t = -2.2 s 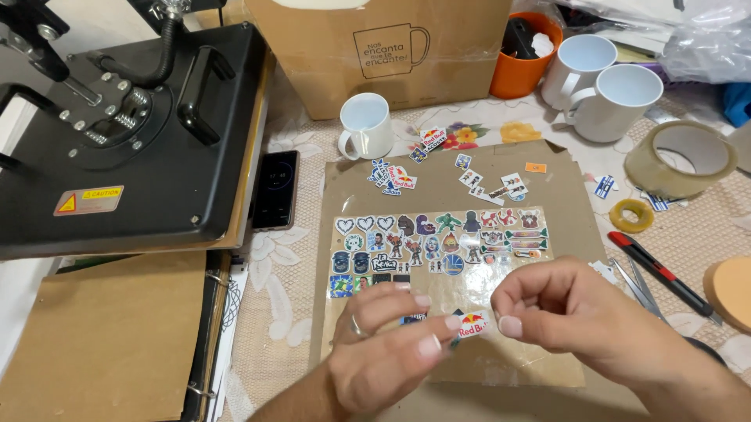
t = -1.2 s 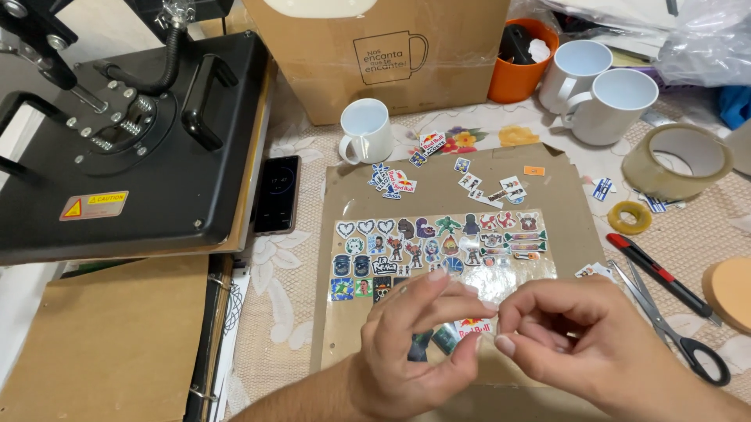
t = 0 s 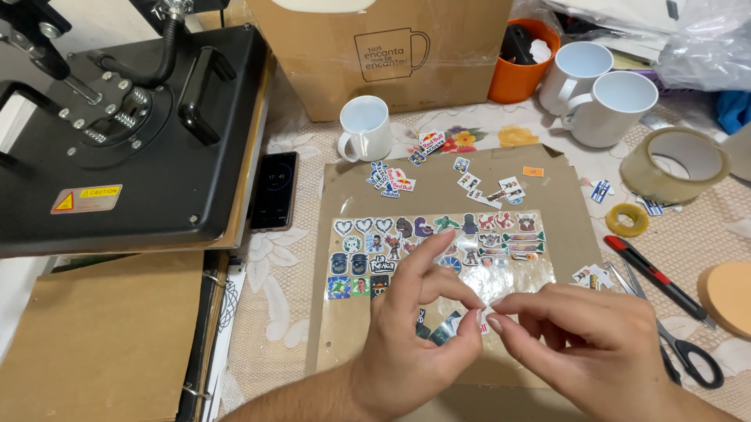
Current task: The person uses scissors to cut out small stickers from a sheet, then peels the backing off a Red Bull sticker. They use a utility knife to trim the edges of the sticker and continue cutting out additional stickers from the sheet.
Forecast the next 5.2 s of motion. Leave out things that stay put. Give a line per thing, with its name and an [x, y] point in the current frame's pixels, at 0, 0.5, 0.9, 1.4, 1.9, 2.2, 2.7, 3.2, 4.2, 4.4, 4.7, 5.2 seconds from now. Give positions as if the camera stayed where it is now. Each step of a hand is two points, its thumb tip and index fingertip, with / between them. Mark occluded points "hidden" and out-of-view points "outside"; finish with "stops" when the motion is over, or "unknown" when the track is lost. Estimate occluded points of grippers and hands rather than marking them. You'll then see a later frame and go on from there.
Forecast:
black rectangular sticker with green figure: hidden hidden hidden hidden [417, 340] [417, 340] [414, 343] [440, 363] [452, 327] [454, 327] [462, 322] [472, 322]
blue Stay Weird stickers: hidden hidden hidden hidden [408, 330] [408, 330] [412, 326] [427, 334] hidden hidden hidden hidden
left hand: [475, 313]/[448, 236] [475, 309]/[447, 228] [480, 300]/[449, 224] [457, 288]/[442, 230] [420, 293]/[408, 243] [423, 336]/[423, 286] [410, 372]/[412, 303] [426, 376]/[439, 347] [447, 330]/[413, 296] [447, 334]/[413, 302] [452, 332]/[407, 289] [457, 331]/[417, 293]
right hand: [496, 321]/[497, 312] [496, 313]/[500, 312] [499, 324]/[493, 301] [510, 299]/[492, 301] [524, 298]/[496, 301] [516, 315]/[493, 302] [452, 370]/[444, 313] [459, 360]/[449, 314] [440, 380]/[467, 326] [439, 375]/[469, 325] [448, 367]/[471, 319] [470, 341]/[480, 324]

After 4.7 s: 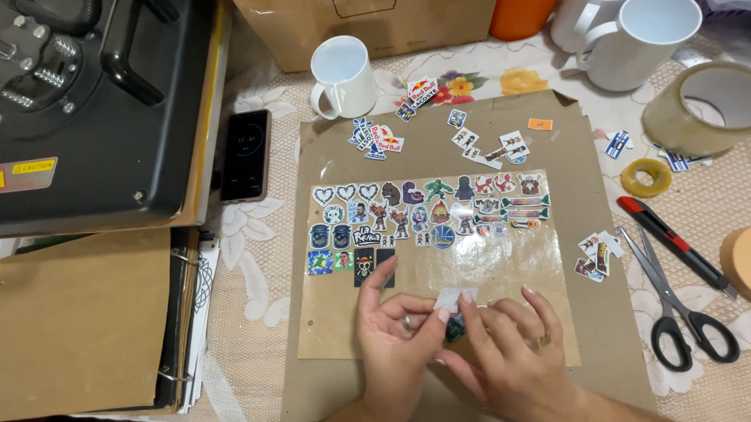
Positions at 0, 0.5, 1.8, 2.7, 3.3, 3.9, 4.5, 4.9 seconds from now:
black rectangular sticker with green figure: [455, 300] [466, 301] [425, 337] [463, 284] [486, 287] stops
left hand: [444, 310]/[396, 262] [449, 309]/[407, 266] [421, 340]/[386, 269] [367, 278]/[342, 230] [454, 344]/[434, 261] [437, 305]/[424, 249] [442, 282]/[449, 267] [500, 277]/[508, 260]
right hand: [439, 346]/[465, 296] [463, 321]/[475, 303] [441, 340]/[442, 334] [474, 279]/[484, 296] [484, 321]/[484, 314] [577, 245]/[571, 227] [592, 214]/[601, 199] [531, 289]/[526, 263]

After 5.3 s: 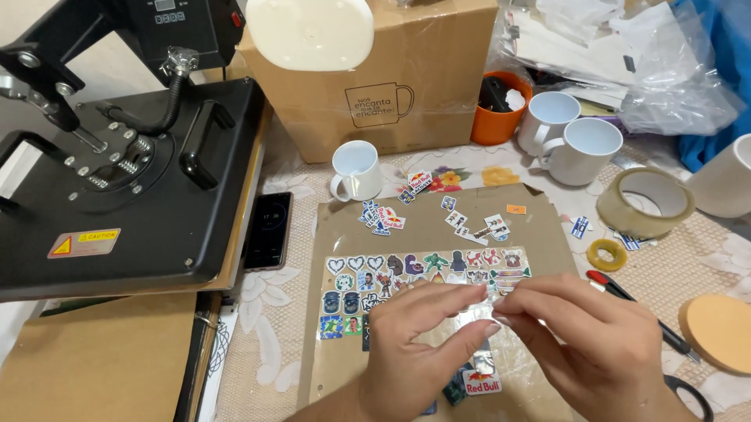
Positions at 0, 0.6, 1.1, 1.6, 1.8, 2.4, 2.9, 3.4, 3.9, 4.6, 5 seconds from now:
black-handled scissors: [681, 393] [652, 369] [639, 358] [651, 387] [574, 399] [467, 340] [457, 359] stops
red and black utility knife: [640, 312] [640, 312] [640, 312] [640, 312] [640, 312] [640, 312] [633, 309] [542, 274] [542, 290] [543, 295] [542, 301]
strip of clear tape: [493, 307] [479, 301] [494, 299] [458, 254] [480, 245] [421, 258] [408, 271] [413, 274] [419, 278] [421, 276] [423, 273]
left hand: [493, 322]/[477, 283] [465, 306]/[464, 300] [469, 308]/[475, 298] [458, 316]/[440, 256] [520, 361]/[462, 262] [472, 330]/[414, 272] [462, 356]/[402, 280] [466, 362]/[406, 285] [466, 366]/[410, 289] [463, 363]/[411, 288] [462, 360]/[412, 285]
right hand: [510, 310]/[510, 304] [567, 307]/[577, 250] [641, 396]/[648, 365] outside/[662, 386] [537, 400]/[549, 352] [506, 374]/[516, 338] [649, 324]/[660, 323] [524, 306]/[514, 289] [503, 309]/[499, 314] [490, 322]/[489, 327] [487, 323]/[487, 329]

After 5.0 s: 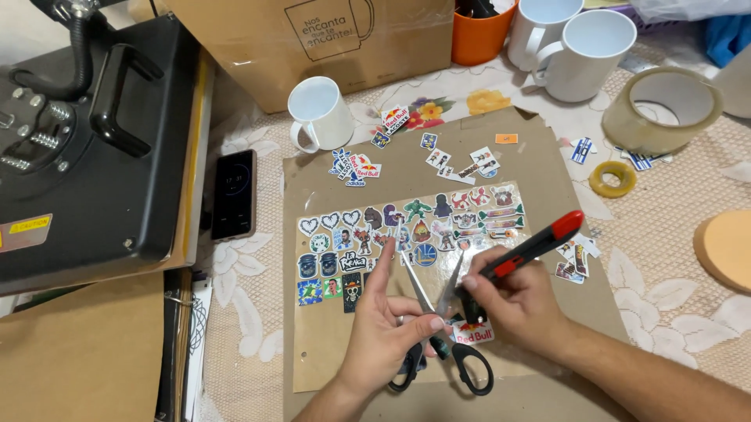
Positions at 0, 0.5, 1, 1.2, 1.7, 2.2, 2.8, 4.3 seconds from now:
red and black utility knife: [524, 252] [540, 244] [535, 245] [530, 246] [531, 254] [538, 249] [536, 251] [521, 268]
right hand: [470, 277]/[471, 283] [475, 270]/[476, 275] [480, 260]/[484, 268] [475, 265]/[479, 272] [476, 269]/[478, 271] [479, 265]/[482, 268] [478, 268]/[482, 270] [466, 282]/[471, 281]

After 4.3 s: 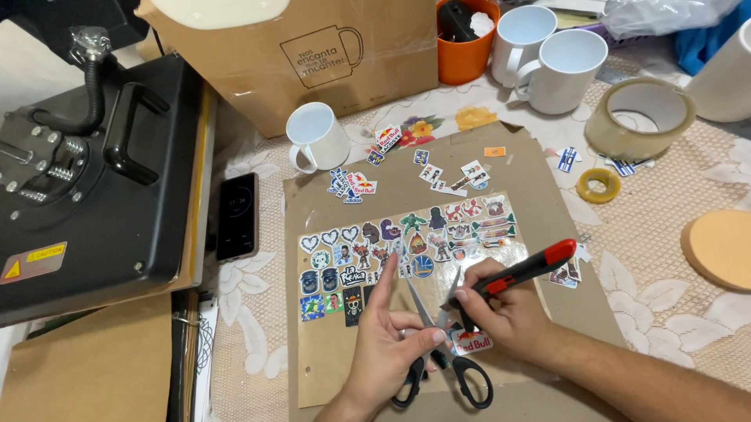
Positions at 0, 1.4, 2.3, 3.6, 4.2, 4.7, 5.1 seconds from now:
black-handled scissors: [438, 338] [414, 328] [409, 334] [416, 343] [399, 338] [377, 337] [371, 324]
red and black utility knife: [513, 275] [597, 345] [529, 334] [501, 301] [575, 410] outside outside
left hand: [443, 331]/[389, 256] [403, 373]/[407, 315] [424, 337]/[341, 321] [427, 346]/[338, 261] [405, 342]/[329, 365] outside/[383, 336] outside/[376, 380]
right hand: [462, 292]/[466, 291] [488, 323]/[497, 318] [470, 344]/[467, 324] [441, 324]/[448, 318] [508, 388]/[518, 372] outside/[445, 416] [465, 397]/[451, 374]

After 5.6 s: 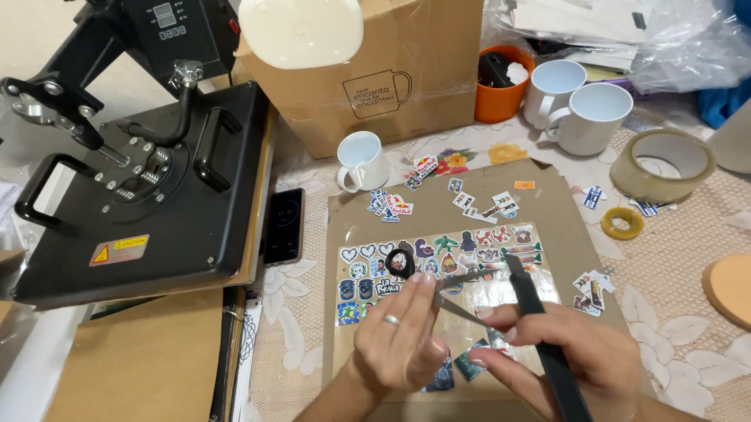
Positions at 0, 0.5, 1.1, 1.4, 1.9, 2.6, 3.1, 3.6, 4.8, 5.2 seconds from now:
black-handled scissors: [432, 293] [395, 297] [420, 302] [458, 336] [491, 339] [483, 319] [485, 299] [481, 306] [576, 323] [576, 323]
red and black utility knife: [542, 338] [637, 225] [646, 254] [645, 276] stops
black rectangular sticker with green figure: [495, 324] [495, 324] [495, 324] hidden hidden hidden hidden hidden [495, 330] [468, 353]
strip of clear tape: hidden hidden [383, 225] [423, 227] [428, 248] [460, 291] hidden hidden hidden hidden
left hand: [446, 303]/[431, 336] [398, 294]/[322, 246] [425, 299]/[372, 235] [461, 329]/[414, 237] [416, 288]/[409, 261] [453, 297]/[457, 292] [432, 313]/[403, 286] [451, 295]/[431, 287] [405, 338]/[370, 288] [414, 367]/[371, 323]
right hand: [479, 357]/[509, 340] [585, 222]/[592, 226] [646, 269]/[691, 301] [493, 364]/[464, 313] [489, 397]/[484, 325] [464, 353]/[466, 324] [490, 313]/[491, 300] [516, 315]/[499, 290] [506, 345]/[497, 317] [498, 384]/[492, 376]

